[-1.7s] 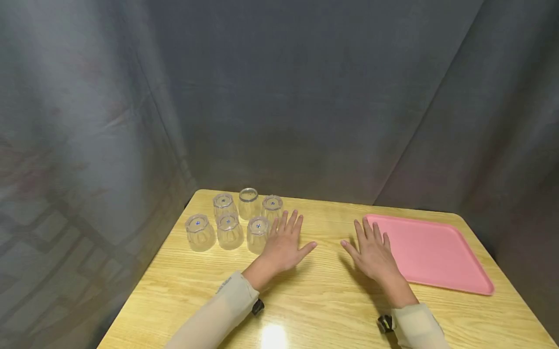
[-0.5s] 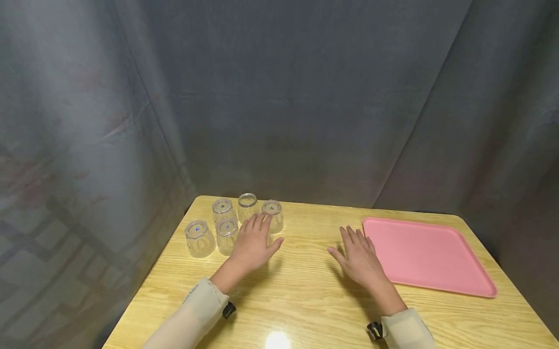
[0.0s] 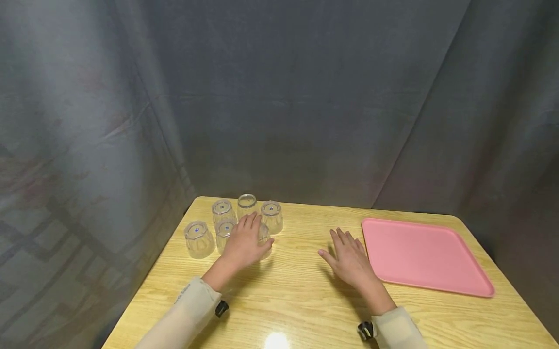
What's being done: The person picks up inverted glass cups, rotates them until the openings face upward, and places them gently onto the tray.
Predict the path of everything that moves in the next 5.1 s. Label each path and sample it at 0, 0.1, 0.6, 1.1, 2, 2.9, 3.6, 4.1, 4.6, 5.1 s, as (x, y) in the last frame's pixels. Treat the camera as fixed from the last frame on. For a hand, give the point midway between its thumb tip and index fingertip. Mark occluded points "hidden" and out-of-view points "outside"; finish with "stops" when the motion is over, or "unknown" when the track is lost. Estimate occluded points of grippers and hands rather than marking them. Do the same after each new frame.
clear glass cup: (261, 240) (261, 240) (261, 240) (261, 241) (265, 241) (275, 235) (280, 233) (287, 229) (295, 228) (302, 228)
left hand: (269, 229) (267, 229) (265, 229) (264, 233) (266, 231) (273, 225) (275, 223) (276, 222) (283, 222) (290, 222)

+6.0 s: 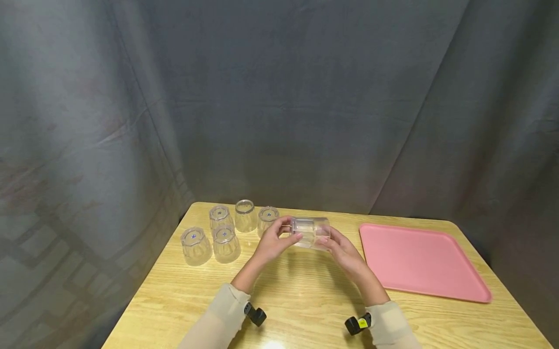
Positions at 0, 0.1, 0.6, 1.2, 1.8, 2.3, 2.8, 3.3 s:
clear glass cup: (311, 233) (313, 233) (324, 235) (335, 234) (343, 236) (353, 235) (362, 236) (369, 237)
left hand: (300, 228) (302, 228) (315, 230) (326, 230) (334, 231) (343, 232) (352, 232) (360, 234)
right hand: (324, 233) (324, 234) (337, 236) (350, 236) (357, 237) (370, 236) (380, 237) (387, 238)

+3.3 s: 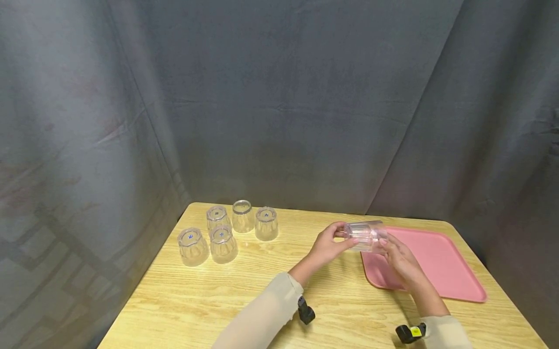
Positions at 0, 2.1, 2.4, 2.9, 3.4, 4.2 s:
clear glass cup: (366, 237) (414, 231) (419, 231) (427, 228) (433, 230) (439, 236)
left hand: (357, 233) (374, 260) (374, 269) (374, 274) stops
right hand: (383, 237) (441, 228) (447, 228) (453, 226) (457, 228) (460, 231)

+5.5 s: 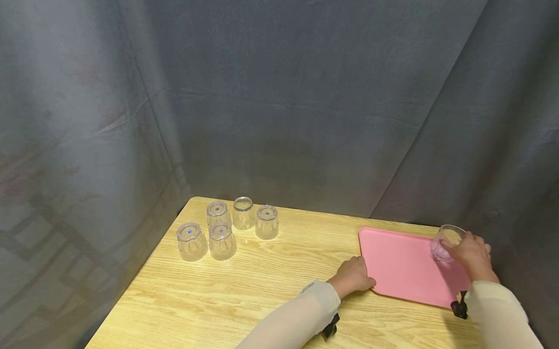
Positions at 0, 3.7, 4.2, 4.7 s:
left hand: (374, 278) (327, 252) (308, 236) (293, 223)

